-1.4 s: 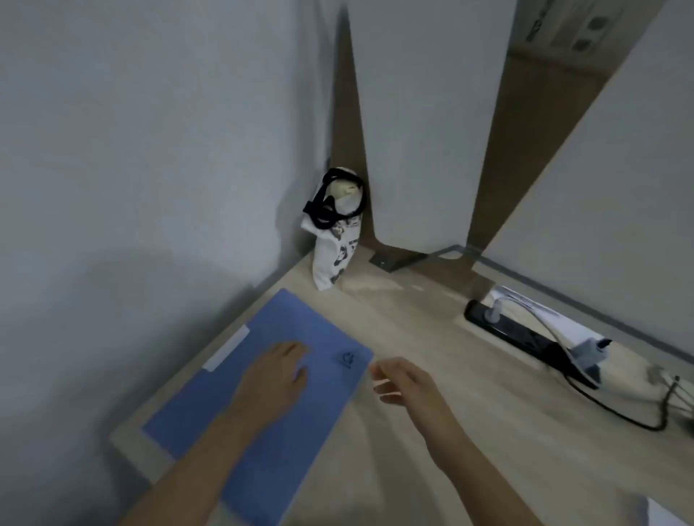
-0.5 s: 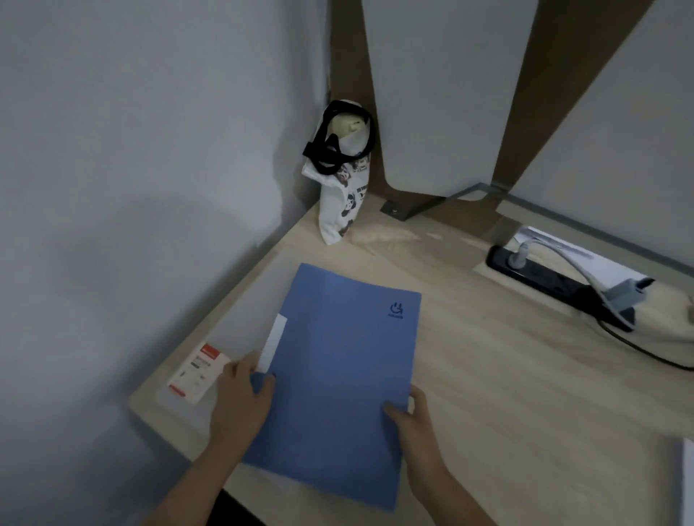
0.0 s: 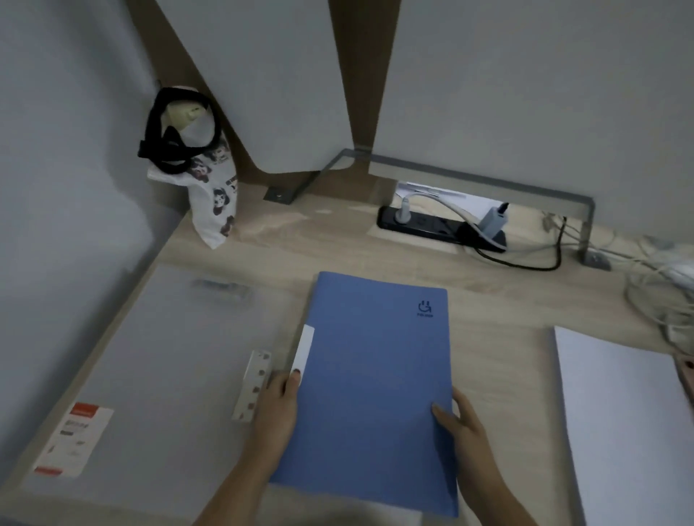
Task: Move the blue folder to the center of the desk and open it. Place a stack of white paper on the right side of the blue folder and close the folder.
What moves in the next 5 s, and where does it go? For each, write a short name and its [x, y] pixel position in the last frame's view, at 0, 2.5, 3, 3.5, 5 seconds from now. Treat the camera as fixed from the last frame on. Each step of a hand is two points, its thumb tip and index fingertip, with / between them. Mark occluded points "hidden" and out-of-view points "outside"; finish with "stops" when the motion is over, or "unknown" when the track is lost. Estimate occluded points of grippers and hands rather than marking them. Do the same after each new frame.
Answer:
left hand: [296, 369]/[306, 386] [266, 340]/[282, 335] [370, 364]/[374, 336] [388, 372]/[381, 340] [586, 420]/[571, 401]
right hand: [429, 402]/[432, 381] [372, 409]/[380, 369] [360, 408]/[367, 402] [435, 410]/[452, 396] [604, 443]/[603, 417]

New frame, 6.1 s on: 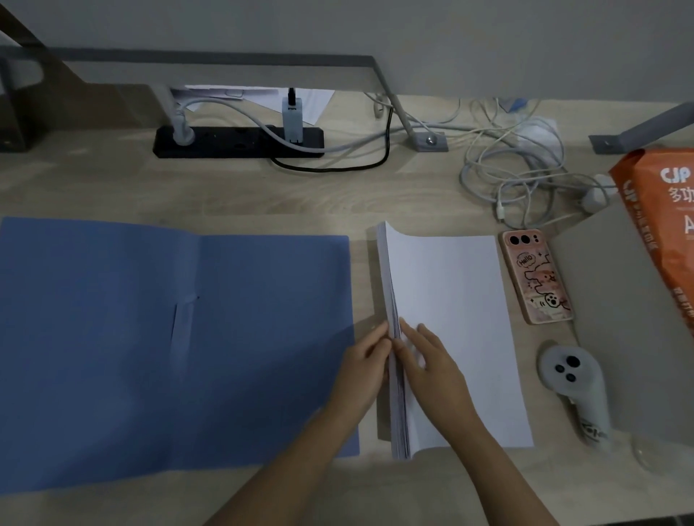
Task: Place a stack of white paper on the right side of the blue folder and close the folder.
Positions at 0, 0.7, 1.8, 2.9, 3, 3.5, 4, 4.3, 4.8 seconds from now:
left hand: [390, 336]/[390, 314] [391, 344]/[404, 329] [408, 355]/[370, 311] [406, 344]/[372, 313] [410, 343]/[373, 315] [413, 350]/[373, 316] [416, 373]/[388, 333] [394, 367]/[371, 324] [393, 365]/[364, 324]
right hand: [395, 339]/[398, 313] [408, 343]/[407, 326] [405, 344]/[410, 322] [404, 347]/[408, 325] [400, 345]/[408, 328] [405, 347]/[409, 324] [386, 329]/[401, 317] [413, 336]/[405, 341] [416, 337]/[412, 354]

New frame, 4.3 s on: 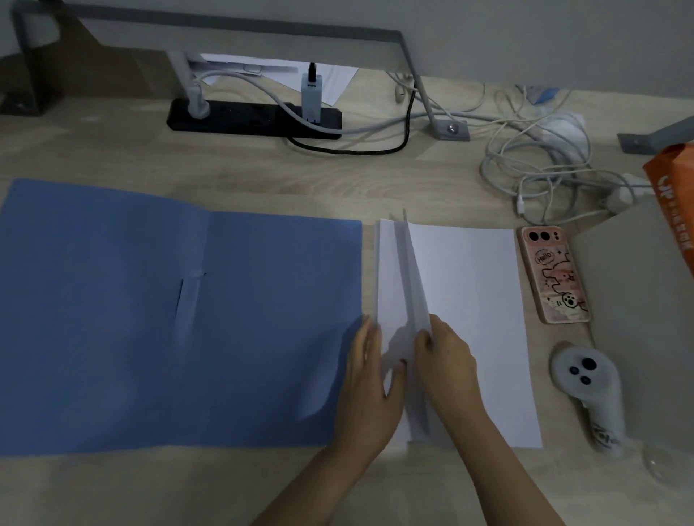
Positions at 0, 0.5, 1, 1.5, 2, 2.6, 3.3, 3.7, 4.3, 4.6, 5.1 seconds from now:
bundle of white paper sheets: [470, 331] [471, 332] [471, 333] [467, 333] [470, 332] [471, 332] [423, 309] [291, 329] [277, 321] [277, 325] [272, 333]
left hand: [402, 357]/[382, 311] [402, 354]/[373, 311] [398, 355]/[375, 315] [410, 341]/[417, 319] [429, 348]/[423, 316] [428, 314]/[417, 303] [359, 294]/[365, 273] [212, 305]/[224, 309] [106, 397]/[119, 419] [110, 449]/[110, 487] [129, 448]/[128, 441]
right hand: [424, 327]/[415, 331] [427, 328]/[422, 344] [424, 327]/[420, 346] [438, 339]/[423, 307] [437, 327]/[418, 316] [425, 334]/[420, 306] [480, 325]/[480, 310] [348, 357]/[342, 337] [319, 354]/[319, 336] [316, 361]/[316, 341] [316, 365]/[310, 352]

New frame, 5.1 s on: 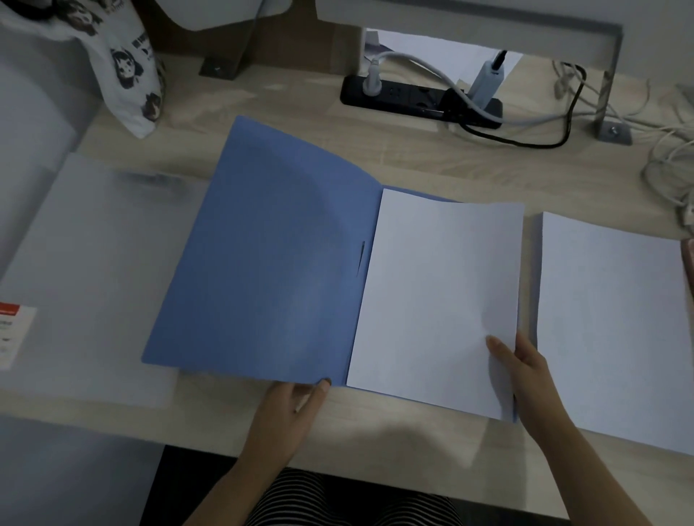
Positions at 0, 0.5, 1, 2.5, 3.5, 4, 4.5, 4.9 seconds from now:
blue folder: [352, 282] [354, 279] [440, 288] [416, 309] stops
bundle of white paper sheets: [441, 302] [439, 299] [521, 235] hidden hidden hidden hidden hidden
left hand: [328, 378]/[329, 372] [328, 380]/[331, 389] [376, 315]/[373, 336] [356, 320]/[365, 310] [340, 325]/[338, 308] [322, 288]/[336, 290] [353, 280]/[354, 299] [348, 253]/[324, 230]
right hand: [488, 337]/[484, 324] [488, 330]/[480, 319] [533, 312]/[489, 326] [472, 319]/[463, 310] [467, 334]/[461, 317] [464, 328]/[461, 314] [466, 329]/[465, 316] [462, 331]/[465, 310]

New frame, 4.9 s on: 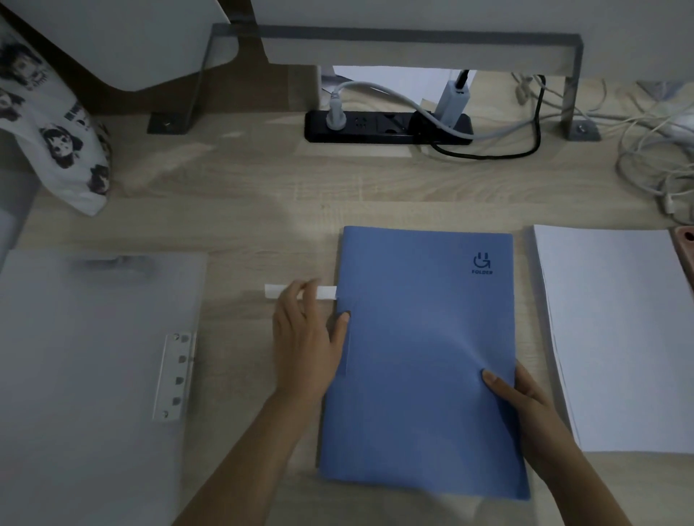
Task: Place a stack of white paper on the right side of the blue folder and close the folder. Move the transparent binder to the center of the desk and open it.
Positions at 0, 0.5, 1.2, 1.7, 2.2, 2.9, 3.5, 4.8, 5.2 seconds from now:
blue folder: [425, 358] [424, 357] [415, 354] [363, 324] [296, 311] [287, 317] stops
transparent binder with metal clips: [89, 385] [89, 385] [89, 385] [89, 385] [89, 385] [89, 385] [93, 396] [456, 329] [375, 337]
left hand: [345, 309]/[315, 286] [349, 305]/[326, 304] [337, 295]/[338, 303] [289, 279]/[284, 288] [282, 332]/[249, 298] [37, 369]/outside outside [397, 318]/[367, 292] [343, 264]/[363, 244]
right hand: [482, 374]/[478, 345] [481, 375]/[477, 347] [473, 367]/[470, 341] [419, 331]/[418, 308] [340, 325]/[382, 279] [173, 395]/[168, 381] [157, 404]/[147, 368] [585, 316]/[560, 293] [384, 311]/[359, 248]

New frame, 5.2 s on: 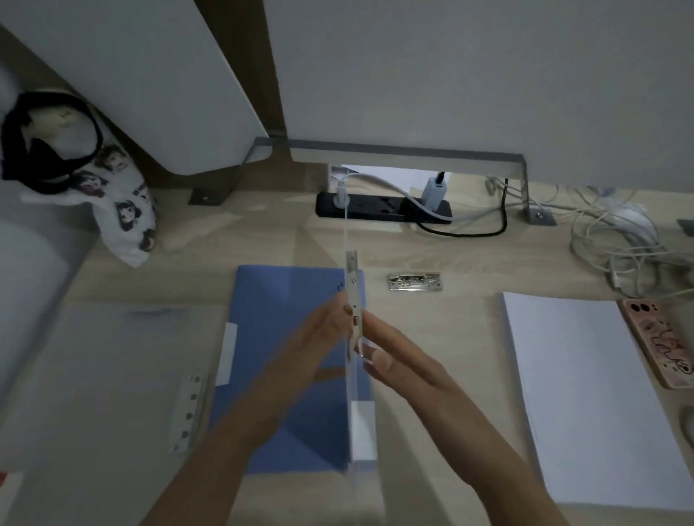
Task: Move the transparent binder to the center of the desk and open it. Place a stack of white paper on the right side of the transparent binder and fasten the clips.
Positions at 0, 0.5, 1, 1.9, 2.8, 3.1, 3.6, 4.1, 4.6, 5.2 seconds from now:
transparent binder with metal clips: [367, 374] [346, 365] [341, 368] [336, 365] [347, 361] stops
left hand: [346, 315]/[359, 302] [180, 351]/[200, 341] [176, 387]/[193, 383] [195, 294]/[193, 332] [354, 324]/[347, 310] [360, 322]/[351, 296] [360, 321]/[350, 294] [359, 321]/[351, 296] [359, 320]/[347, 290] [524, 386]/[509, 371]
right hand: [372, 350]/[356, 305] [307, 393]/[332, 334] [309, 404]/[336, 339] [305, 407]/[332, 342] [357, 351]/[370, 329] [392, 294]/[400, 269] [392, 292]/[392, 274] [444, 262]/[444, 263] [515, 308]/[503, 303] [557, 404]/[547, 382]

